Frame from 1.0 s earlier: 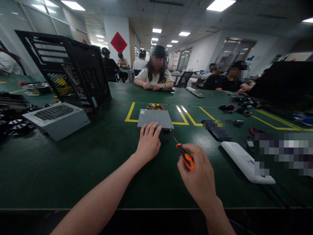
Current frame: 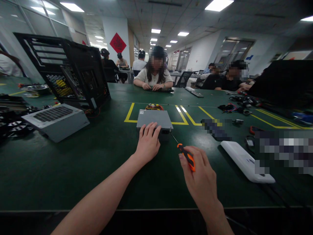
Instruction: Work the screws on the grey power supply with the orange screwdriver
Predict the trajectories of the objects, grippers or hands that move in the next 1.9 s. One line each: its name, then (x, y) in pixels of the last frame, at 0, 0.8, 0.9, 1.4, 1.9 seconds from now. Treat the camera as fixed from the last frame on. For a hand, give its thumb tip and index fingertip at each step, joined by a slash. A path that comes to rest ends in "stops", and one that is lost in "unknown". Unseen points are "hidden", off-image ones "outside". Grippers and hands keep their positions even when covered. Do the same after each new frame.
left hand: (157, 138)/(161, 127) (158, 138)/(162, 127) (158, 138)/(162, 127) (160, 140)/(170, 129) (160, 141)/(171, 132)

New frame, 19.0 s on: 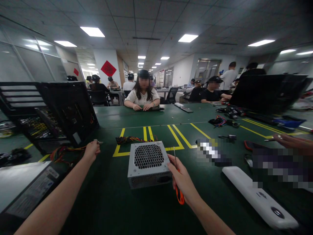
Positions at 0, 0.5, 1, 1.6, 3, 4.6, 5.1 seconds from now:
orange and black screwdriver: (178, 184) (179, 185) (180, 179) (178, 178) (179, 178) (178, 171) (179, 173)
left hand: (100, 140)/(98, 143) (131, 155)/(132, 159) (133, 164)/(133, 171) (160, 187)/(161, 183) (150, 176)/(150, 162) (149, 177)/(148, 163) (158, 194)/(156, 190)
right hand: (169, 163)/(166, 157) (168, 162)/(166, 158) (172, 157)/(167, 160) (170, 158)/(168, 159) (168, 167)/(168, 160) (167, 173)/(172, 168) unknown

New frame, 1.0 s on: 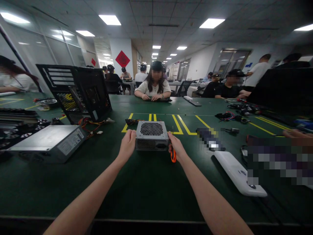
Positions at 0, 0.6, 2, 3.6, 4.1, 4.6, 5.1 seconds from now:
grey power supply with honeycomb fan grille: (152, 135) (151, 135) (146, 135) stops
left hand: (136, 132)/(136, 137) (155, 153)/(156, 151) (149, 144)/(150, 134) (147, 144)/(148, 134) (153, 157)/(152, 155) (152, 155)/(152, 156) (152, 153)/(153, 153)
right hand: (168, 133)/(165, 136) (167, 134)/(165, 136) (164, 139)/(165, 135) (162, 143)/(168, 142) unknown

